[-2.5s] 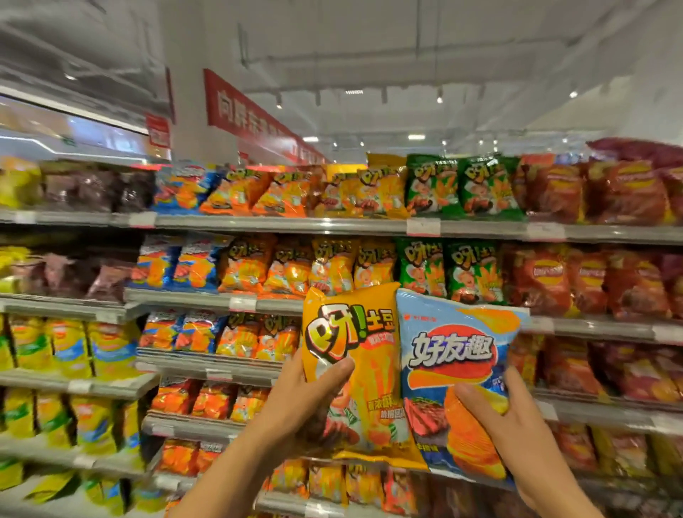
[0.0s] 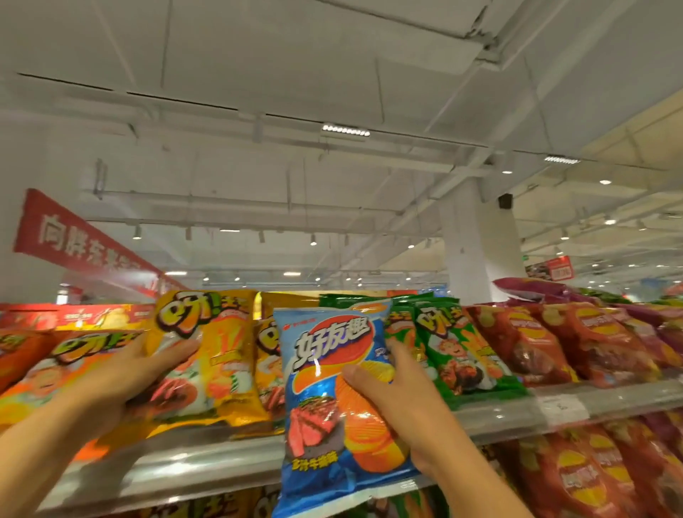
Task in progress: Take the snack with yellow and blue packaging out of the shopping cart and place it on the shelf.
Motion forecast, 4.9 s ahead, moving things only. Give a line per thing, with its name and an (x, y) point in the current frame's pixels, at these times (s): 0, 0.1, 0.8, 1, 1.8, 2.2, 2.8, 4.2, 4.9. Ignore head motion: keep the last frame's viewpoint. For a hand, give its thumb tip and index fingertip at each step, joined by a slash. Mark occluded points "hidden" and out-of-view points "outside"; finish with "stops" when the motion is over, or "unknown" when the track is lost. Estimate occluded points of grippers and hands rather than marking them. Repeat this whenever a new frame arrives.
yellow potato snack bag: (203, 361) (198, 353) (202, 372) (202, 375) (180, 380) stops
blue steak-flavor chip bag: (339, 406) (337, 407) (310, 411) (302, 411) (247, 404) outside outside outside outside
left hand: (209, 333)/(205, 332) (196, 334)/(190, 321) (200, 353)/(164, 317) (216, 378)/(183, 326) (196, 417)/(211, 356) outside outside outside outside
right hand: (344, 362)/(364, 336) (339, 365)/(360, 341) (314, 368)/(328, 344) (308, 368)/(325, 344) (254, 366)/(272, 336) outside outside outside outside

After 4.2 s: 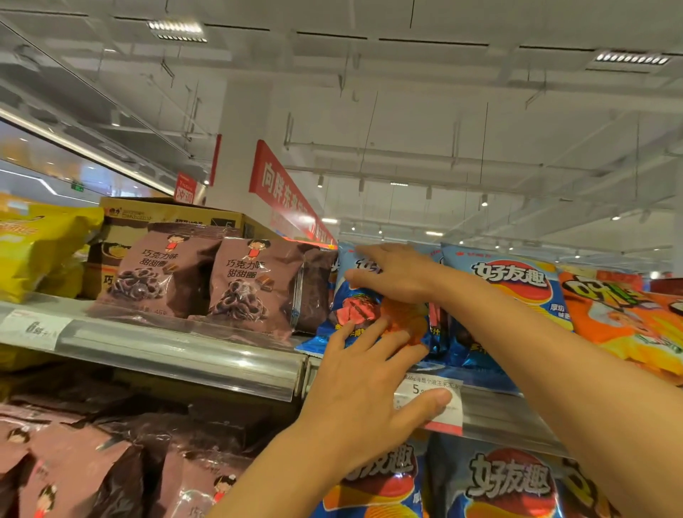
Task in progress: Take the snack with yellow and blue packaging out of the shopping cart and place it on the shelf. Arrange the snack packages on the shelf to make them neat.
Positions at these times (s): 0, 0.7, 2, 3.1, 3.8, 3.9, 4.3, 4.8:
left hand: (443, 387)/(424, 340) (531, 408)/(513, 327) outside outside outside outside outside outside
right hand: (346, 275)/(356, 247) (507, 278)/(503, 252) outside outside outside outside outside outside

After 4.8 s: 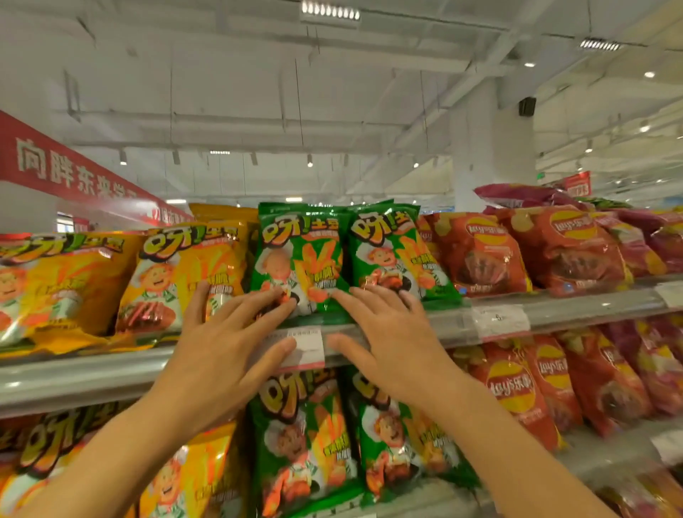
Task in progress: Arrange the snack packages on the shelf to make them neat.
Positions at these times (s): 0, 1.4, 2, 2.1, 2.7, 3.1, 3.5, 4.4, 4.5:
left hand: (289, 339)/(292, 306) (323, 480)/(309, 413) (322, 445)/(293, 371) (319, 452)/(292, 376) outside/(261, 454) outside/(184, 493) outside outside outside
right hand: (331, 332)/(336, 286) (389, 424)/(393, 385) (376, 461)/(401, 392) (375, 461)/(402, 390) (350, 480)/(359, 421) outside/(189, 472) outside/(119, 481) outside outside

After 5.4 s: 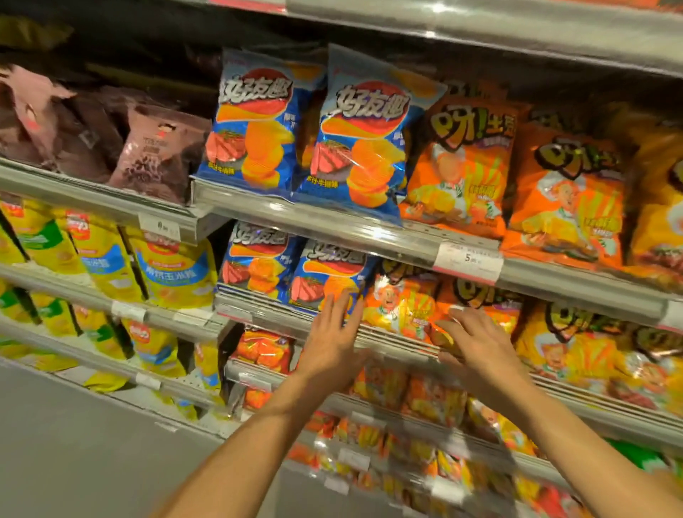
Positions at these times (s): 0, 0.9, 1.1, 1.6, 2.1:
left hand: (373, 349)/(358, 300) (435, 358)/(430, 314) (529, 393)/(542, 343) (592, 424)/(584, 377) (646, 458)/(641, 395)
right hand: (440, 359)/(438, 323) (541, 375)/(556, 345) (574, 365)/(589, 329) (629, 378)/(632, 342) (664, 446)/(679, 390)

